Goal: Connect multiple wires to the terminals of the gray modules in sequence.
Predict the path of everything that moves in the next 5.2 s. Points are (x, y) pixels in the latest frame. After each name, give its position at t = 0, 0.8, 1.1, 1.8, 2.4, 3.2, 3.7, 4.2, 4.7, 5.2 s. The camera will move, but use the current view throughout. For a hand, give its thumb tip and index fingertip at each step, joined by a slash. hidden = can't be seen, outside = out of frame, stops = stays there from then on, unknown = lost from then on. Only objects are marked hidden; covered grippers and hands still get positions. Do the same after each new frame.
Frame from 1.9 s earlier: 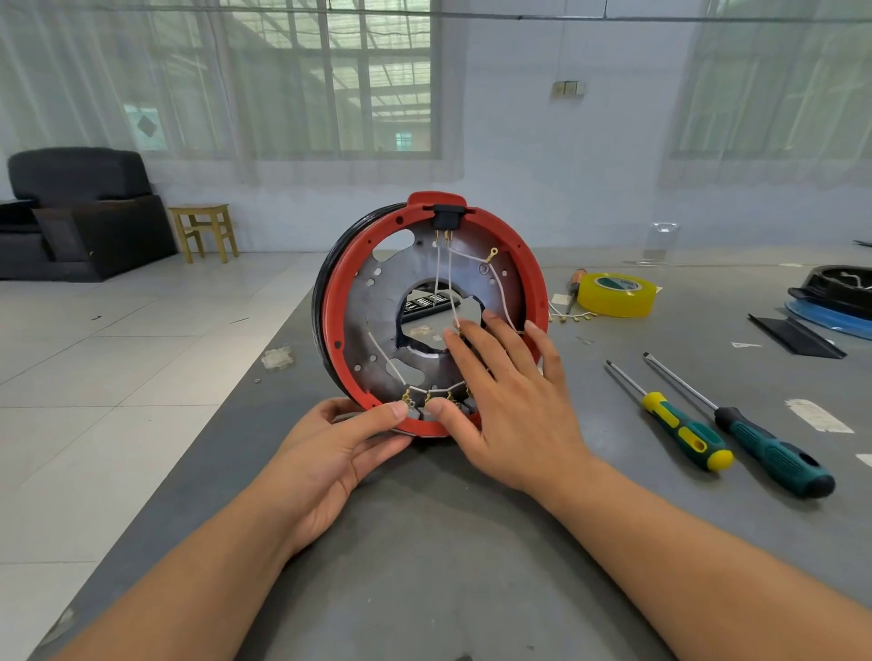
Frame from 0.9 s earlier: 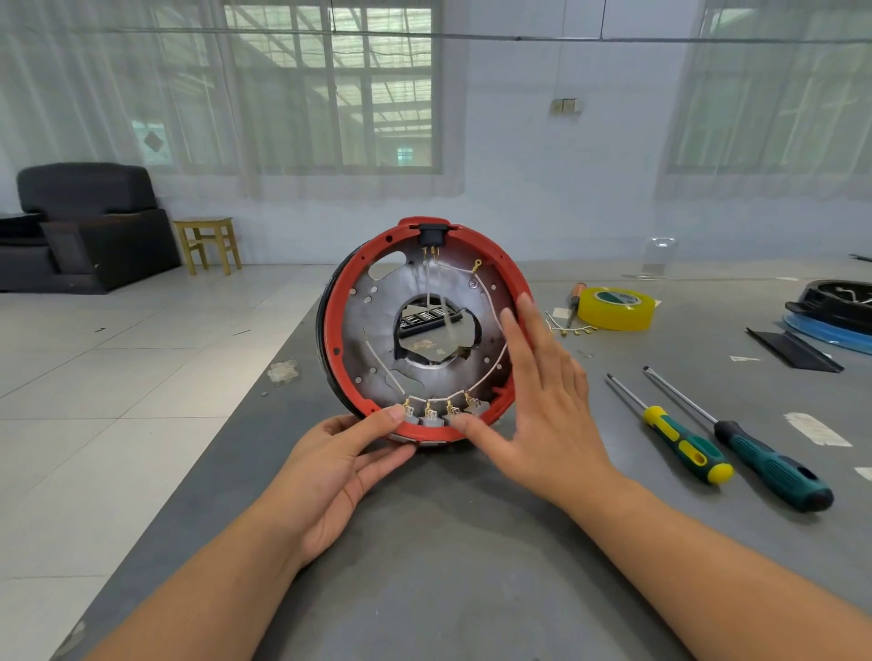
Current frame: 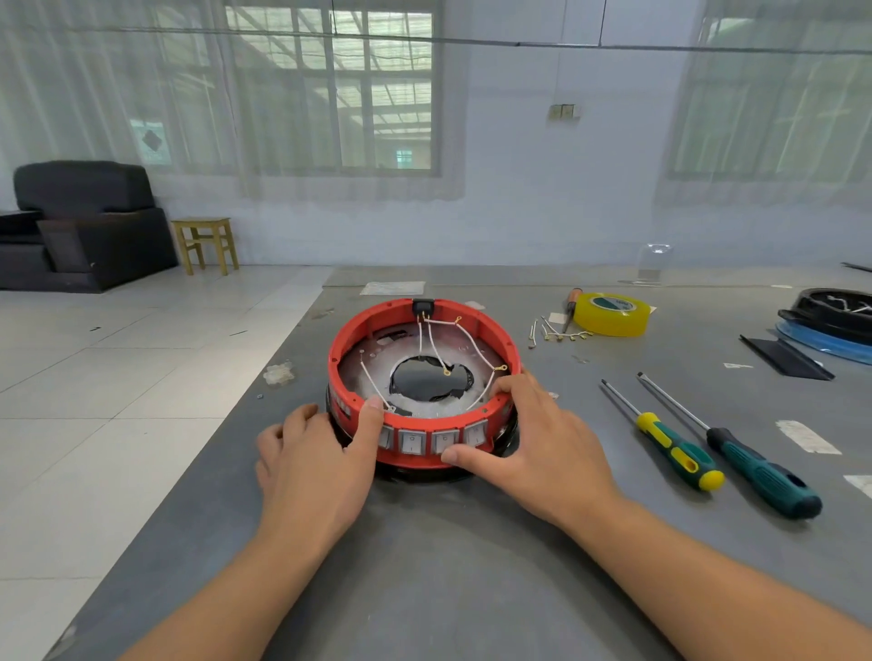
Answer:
long white wire with ring terminal: hidden hidden hidden hidden hidden (376, 387) (372, 379) (416, 376) (451, 362) (518, 330)
left hand: (374, 400)/(355, 438) (448, 445)/(447, 407) (444, 429)/(451, 398) (443, 428)/(450, 392) (440, 437)/(450, 393) (424, 409)/(429, 421) (414, 412)/(419, 419) (418, 417)/(418, 442) (347, 386)/(356, 382) (361, 385)/(355, 416)
right hand: (446, 454)/(490, 394) (525, 401)/(527, 393) (526, 365)/(532, 354) (550, 346)/(544, 347) (531, 375)/(528, 379) (434, 434)/(443, 415) (429, 437)/(427, 432) (424, 455)/(419, 460) (440, 433)/(440, 433) (491, 384)/(491, 395)

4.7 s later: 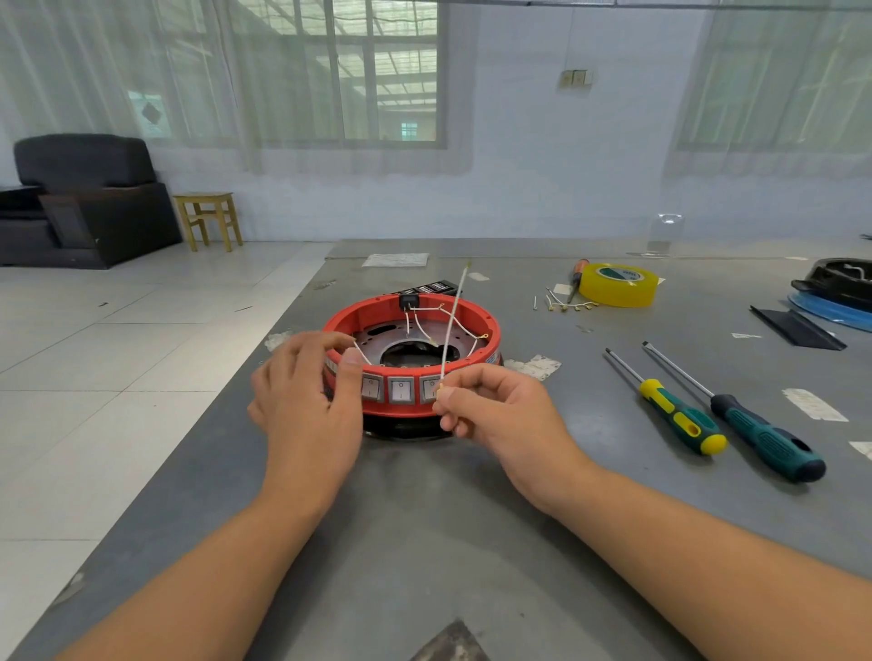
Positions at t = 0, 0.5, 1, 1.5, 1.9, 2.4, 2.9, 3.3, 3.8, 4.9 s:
round red and black housing with gray modules: (413, 361) (411, 363) (429, 315) (448, 303) (469, 305) (475, 305) (475, 305) (475, 305) (469, 304) (413, 293)
long white wire with ring terminal: (451, 324) (520, 294) (551, 273) (477, 249) (495, 290) (493, 326) (488, 326) (481, 327) (475, 326) (352, 281)
left hand: (345, 348)/(355, 345) (360, 348)/(356, 382) (392, 363)/(349, 326) (416, 394)/(348, 319) (432, 409)/(360, 313) (432, 412)/(370, 319) (432, 412)/(369, 320) (436, 413)/(369, 316) (427, 417)/(377, 324) (389, 395)/(349, 334)
right hand: (439, 396)/(439, 395) (493, 350)/(492, 360) (508, 340)/(508, 345) (474, 335)/(472, 331) (452, 360)/(457, 353) (448, 384)/(451, 371) (445, 382)/(460, 362) (444, 385)/(449, 380) (443, 380)/(445, 392) (504, 342)/(531, 304)

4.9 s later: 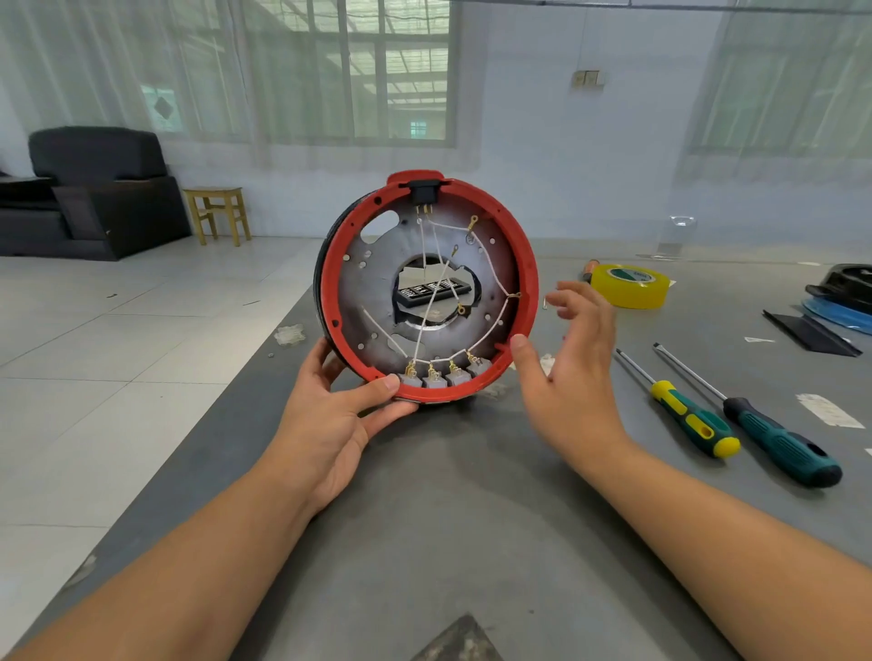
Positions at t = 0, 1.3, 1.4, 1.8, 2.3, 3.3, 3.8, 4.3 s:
round red and black housing with gray modules: (426, 288) (360, 275) (357, 270) (360, 268) (363, 268) (393, 276) (380, 276) (379, 276)
short white wire with brass terminal: hidden hidden hidden hidden (522, 311) (441, 431) (437, 427) (433, 433)
left hand: (400, 388)/(361, 327) (391, 342)/(355, 337) (392, 340)/(359, 334) (393, 348)/(354, 333) (395, 347)/(353, 335) (406, 377)/(344, 347) (400, 372)/(348, 353) (399, 371)/(346, 348)
right hand: (516, 339)/(544, 301) (485, 345)/(499, 351) (485, 335)/(510, 332) (508, 311)/(541, 302) (501, 328)/(519, 334) (475, 421)/(464, 427) (437, 444)/(452, 438) (463, 431)/(456, 435)

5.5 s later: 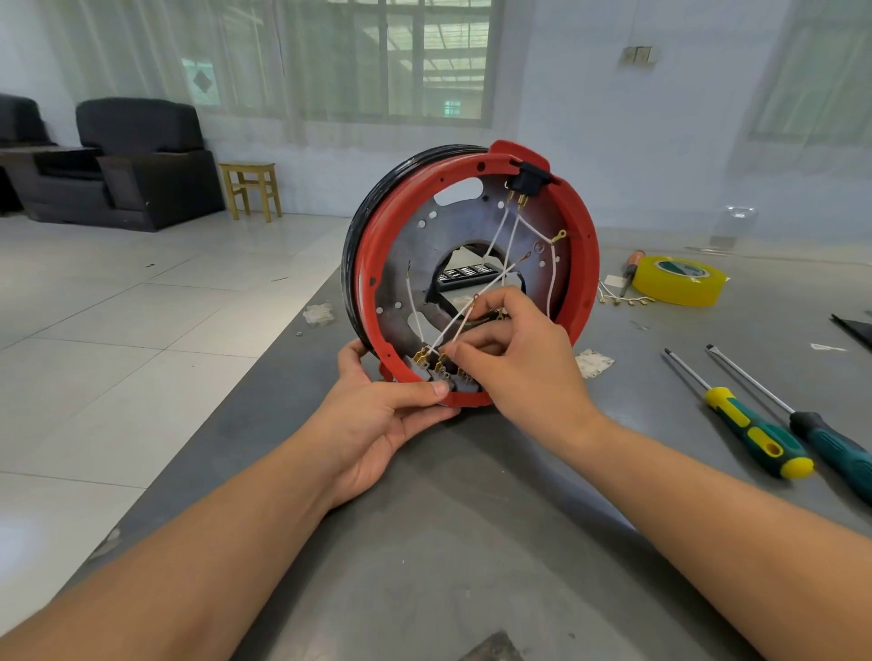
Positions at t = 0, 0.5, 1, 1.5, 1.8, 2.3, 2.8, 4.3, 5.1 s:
round red and black housing with gray modules: (470, 273) (472, 273) (473, 273) (473, 273) (451, 268) (448, 254) (426, 256) (423, 264) (419, 266)
short white wire with brass terminal: (461, 327) (458, 331) (460, 332) (455, 337) (418, 312) stops
left hand: (447, 399)/(394, 328) (448, 399)/(398, 330) (448, 398)/(397, 331) (446, 399)/(396, 333) (437, 384)/(380, 328) (422, 360)/(405, 338) (417, 359)/(401, 333) (419, 347)/(384, 316) (415, 349)/(376, 324)
right hand: (449, 345)/(470, 320) (449, 353)/(464, 333) (452, 354)/(457, 368) (448, 358)/(452, 372) (479, 350)/(486, 307) (525, 325)/(511, 316) (540, 308)/(506, 319) (572, 310)/(603, 315) (524, 375)/(502, 362)

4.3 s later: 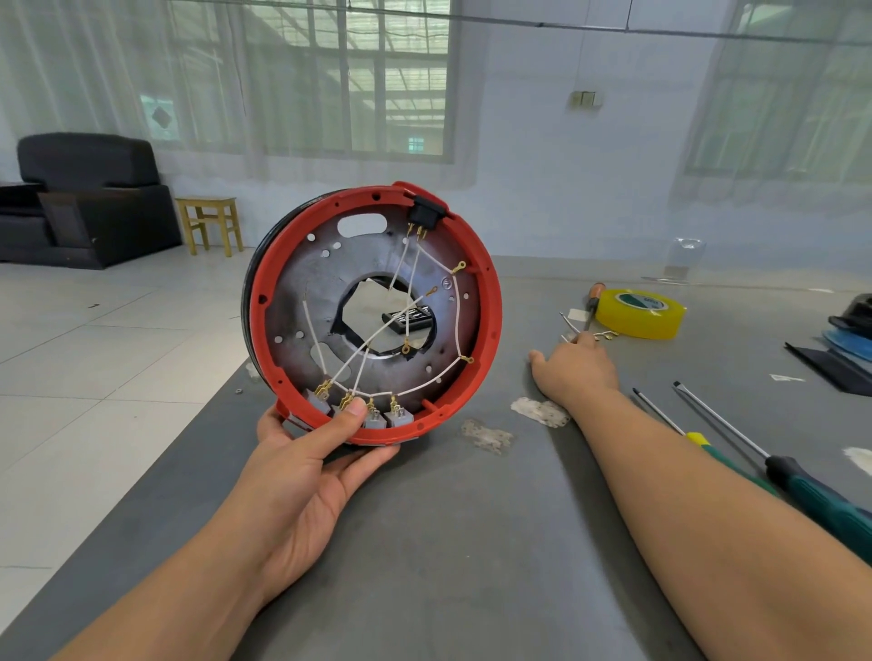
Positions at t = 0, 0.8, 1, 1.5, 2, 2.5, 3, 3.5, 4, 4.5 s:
round red and black housing with gray modules: (372, 315) (367, 318) (360, 321) (359, 320) (359, 318) (413, 326) (422, 327) stops
bent white wire with two brass terminals: hidden (468, 424) (447, 466) (445, 470) (437, 490) (446, 389) (421, 397) (417, 401) (411, 401) (405, 405)
left hand: (367, 412)/(331, 373) (361, 416)/(322, 383) (357, 422)/(317, 387) (352, 427)/(316, 389) (345, 422)/(314, 396) (383, 458)/(357, 402) (392, 476)/(363, 397) (394, 480)/(357, 396) (391, 481)/(360, 397) (385, 466)/(350, 391)
right hand: (537, 350)/(569, 353) (490, 429)/(465, 415) (473, 468)/(462, 445) (471, 470)/(464, 472) (446, 522)/(452, 514) (434, 419)/(437, 425) (424, 420)/(417, 428) (421, 426)/(415, 433) (411, 427)/(408, 433) (427, 418)/(416, 419)

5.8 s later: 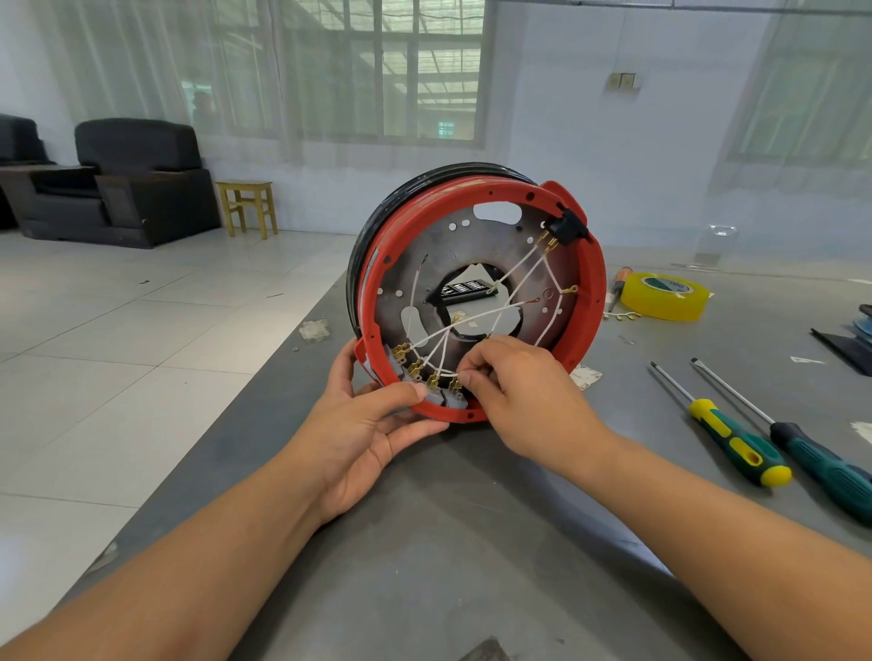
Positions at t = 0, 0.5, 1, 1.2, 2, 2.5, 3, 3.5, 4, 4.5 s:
round red and black housing with gray modules: (476, 293) (475, 293) (472, 293) (465, 294) (443, 287) (441, 288) (433, 292) (432, 294) (434, 294) (444, 297)
bent white wire with two brass terminals: (443, 358) (442, 357) (440, 355) (439, 355) (435, 343) stops
left hand: (430, 402)/(393, 329) (432, 405)/(393, 329) (432, 406)/(391, 330) (427, 400)/(391, 337) (429, 376)/(406, 361) (429, 379)/(404, 361) (427, 364)/(410, 365) (429, 364)/(416, 366) (429, 362)/(391, 357) (431, 367)/(392, 356)
right hand: (464, 368)/(463, 377) (461, 367)/(459, 376) (457, 372)/(451, 376) (464, 373)/(451, 370) (433, 402)/(455, 353) (432, 407)/(454, 361) (455, 395)/(456, 353) (459, 388)/(463, 348) (479, 381)/(486, 357) (493, 381)/(491, 366)

